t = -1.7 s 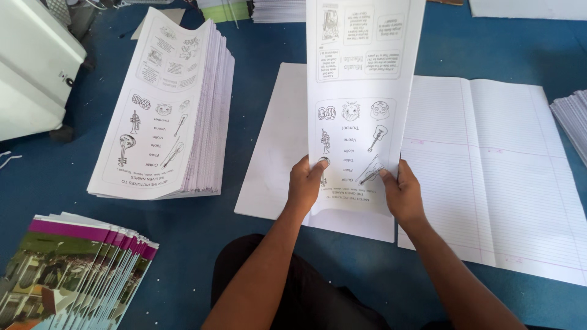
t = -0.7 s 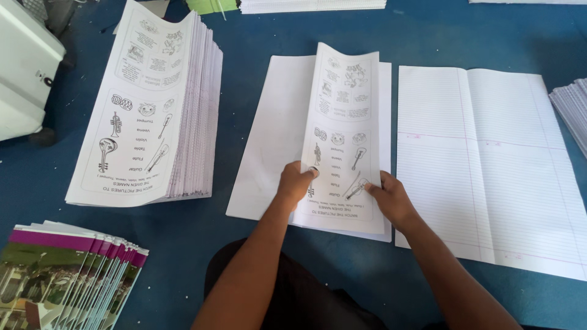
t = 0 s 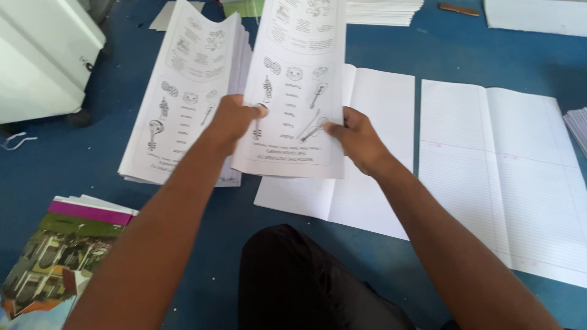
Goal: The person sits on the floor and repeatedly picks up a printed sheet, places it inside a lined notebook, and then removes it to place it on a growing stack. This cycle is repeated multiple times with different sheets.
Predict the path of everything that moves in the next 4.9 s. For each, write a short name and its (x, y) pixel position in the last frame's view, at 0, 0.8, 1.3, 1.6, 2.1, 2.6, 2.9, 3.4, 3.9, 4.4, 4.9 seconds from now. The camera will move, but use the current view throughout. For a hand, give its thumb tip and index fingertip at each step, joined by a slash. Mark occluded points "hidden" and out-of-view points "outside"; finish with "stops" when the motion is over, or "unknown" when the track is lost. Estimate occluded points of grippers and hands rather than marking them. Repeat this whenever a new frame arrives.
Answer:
folded paper set with printed instrument pictures: (295, 78) (192, 90) (197, 97) (195, 98) (196, 97) (189, 92) stops
left hand: (263, 111)/(263, 106) (177, 119)/(179, 117) (187, 124)/(171, 117) (179, 124)/(157, 112) (183, 127)/(158, 123) (165, 164)/(181, 167) (160, 146)/(179, 124) (162, 139)/(182, 121) (194, 177)/(194, 159) (276, 150)/(281, 149) (366, 174)/(367, 178)
right hand: (326, 124)/(325, 119) (231, 126)/(238, 117) (234, 147)/(251, 119) (235, 145)/(254, 120) (238, 140)/(251, 135) (254, 127)/(262, 135) (281, 119)/(288, 128) (304, 118)/(309, 128) (328, 139)/(335, 147) (360, 159)/(368, 166) (417, 210)/(424, 199)

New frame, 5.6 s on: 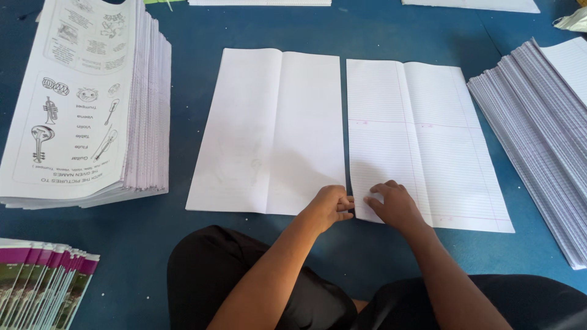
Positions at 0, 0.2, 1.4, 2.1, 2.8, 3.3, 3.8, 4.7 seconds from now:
folded bundle of lined pages: (572, 66) (572, 66) (572, 66) (572, 66) (572, 66) (572, 66) (572, 66) outside
left hand: (347, 203)/(350, 195) (346, 205)/(348, 191) (342, 201)/(346, 189) (353, 197)/(356, 192) (353, 187)/(349, 191) (348, 189)/(344, 193) (342, 192)/(339, 197) (340, 192)/(337, 199)
right hand: (367, 199)/(374, 190) (364, 194)/(372, 194) (372, 201)/(379, 199) (375, 192)/(381, 192) (391, 169)/(398, 171) (508, 143)/(517, 144) (576, 151)/outside (577, 174)/outside

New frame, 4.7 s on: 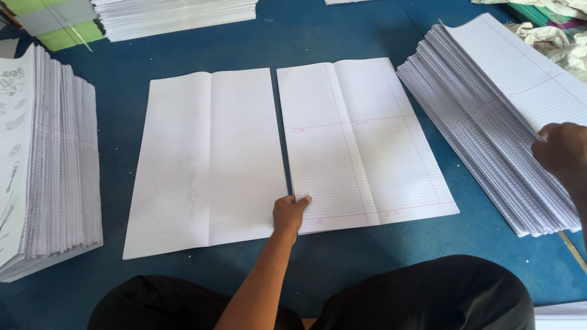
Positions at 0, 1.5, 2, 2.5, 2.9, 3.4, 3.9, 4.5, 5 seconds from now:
single lined sheet: (355, 138) (356, 136) (355, 139) (337, 145) (339, 144) (342, 143) (341, 144) (341, 144) (349, 140)
folded bundle of lined pages: (532, 84) (521, 67) (401, 95) (384, 122) (392, 123) (392, 122) (393, 124) (397, 127) (403, 125)
left hand: (308, 198)/(308, 205) (310, 196)/(309, 202) (310, 197)/(310, 201) (304, 200)/(304, 205) (303, 199)/(302, 205) (305, 200)/(304, 205) (303, 200)/(304, 204) (304, 196)/(306, 202) (366, 172)/(365, 174)
right hand: (524, 136)/(537, 126) (533, 114)/(537, 97) (429, 106)/(440, 84) (404, 136)/(412, 120) (408, 141)/(415, 127) (414, 140)/(423, 126) (414, 141)/(421, 128) (415, 143)/(425, 133) (411, 146)/(423, 137)

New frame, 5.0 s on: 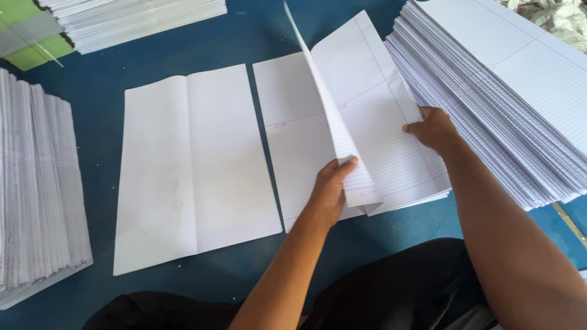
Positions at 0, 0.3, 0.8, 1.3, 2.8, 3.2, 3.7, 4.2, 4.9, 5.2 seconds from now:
single lined sheet: (338, 128) (352, 119) (360, 127) (370, 125) (368, 126) (366, 125) (350, 107) (309, 115) (316, 138) (318, 137)
folded bundle of lined pages: (378, 112) (386, 112) (393, 117) hidden hidden hidden hidden hidden hidden hidden
white sheet with printed underside: (192, 160) (192, 160) (192, 160) (192, 160) (192, 160) (192, 160) (192, 160) (192, 160) (206, 154) (207, 154)
left hand: (356, 160)/(357, 161) (385, 158)/(385, 164) (384, 159)/(394, 168) (355, 183)/(351, 183) (352, 183)/(354, 185) (349, 181)/(347, 184) (325, 161)/(328, 166) (230, 166)/(231, 167) (166, 217)/(155, 221) (164, 220)/(156, 222)
right hand: (402, 127)/(414, 116) (399, 126)/(407, 125) (397, 114)/(401, 123) (402, 139)/(411, 135) (398, 144)/(409, 151) (394, 148)/(399, 142) (377, 131)/(380, 119) (331, 146)/(333, 135) (339, 166)/(342, 159) (340, 166)/(342, 159)

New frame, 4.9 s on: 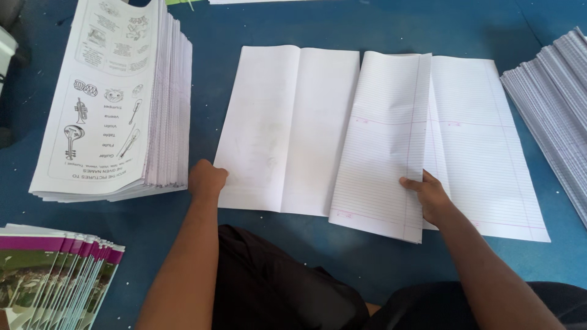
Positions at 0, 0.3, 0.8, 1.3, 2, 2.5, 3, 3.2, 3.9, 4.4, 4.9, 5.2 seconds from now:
left hand: (223, 172)/(213, 173) (222, 174)/(214, 174) (224, 170)/(215, 169) (220, 166)/(215, 168) (235, 169)/(221, 165) (226, 147)/(232, 162) (225, 151)/(231, 160) (224, 154)/(227, 161) (223, 145)/(224, 153) (252, 150)/(246, 156) (257, 146)/(254, 154) (259, 144)/(256, 152)
right hand: (401, 179)/(404, 174) (402, 180)/(404, 173) (400, 179)/(403, 172) (399, 179)/(401, 172) (399, 178)/(402, 172) (404, 173)/(405, 166) (402, 177)/(405, 170) (402, 177)/(404, 170) (400, 175)/(407, 171) (370, 162)/(380, 154) (276, 168)/(274, 177) (271, 174)/(274, 179)

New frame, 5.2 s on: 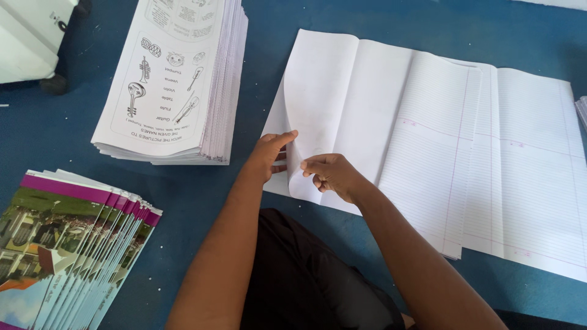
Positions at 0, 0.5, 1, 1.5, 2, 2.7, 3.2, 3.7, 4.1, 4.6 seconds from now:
single lined sheet: (432, 150) (432, 150) (432, 150) (432, 150) (428, 151) (428, 147) (393, 126) (385, 118) stops
left hand: (294, 132)/(287, 139) (287, 128)/(272, 133) (302, 120)/(289, 140) (270, 139)/(267, 148) (272, 139)/(267, 143) (269, 140)/(267, 147) (278, 130)/(278, 132) (315, 123)/(326, 125) (308, 111)/(341, 135) (342, 173)/(340, 166)
right hand: (302, 163)/(303, 169) (309, 165)/(317, 171) (324, 168)/(329, 172) (424, 184)/(468, 192) (421, 189)/(451, 208) (437, 179)/(440, 181) (408, 156)/(410, 155) (403, 149)/(404, 147) (400, 152)/(399, 150) (395, 152)/(397, 150)

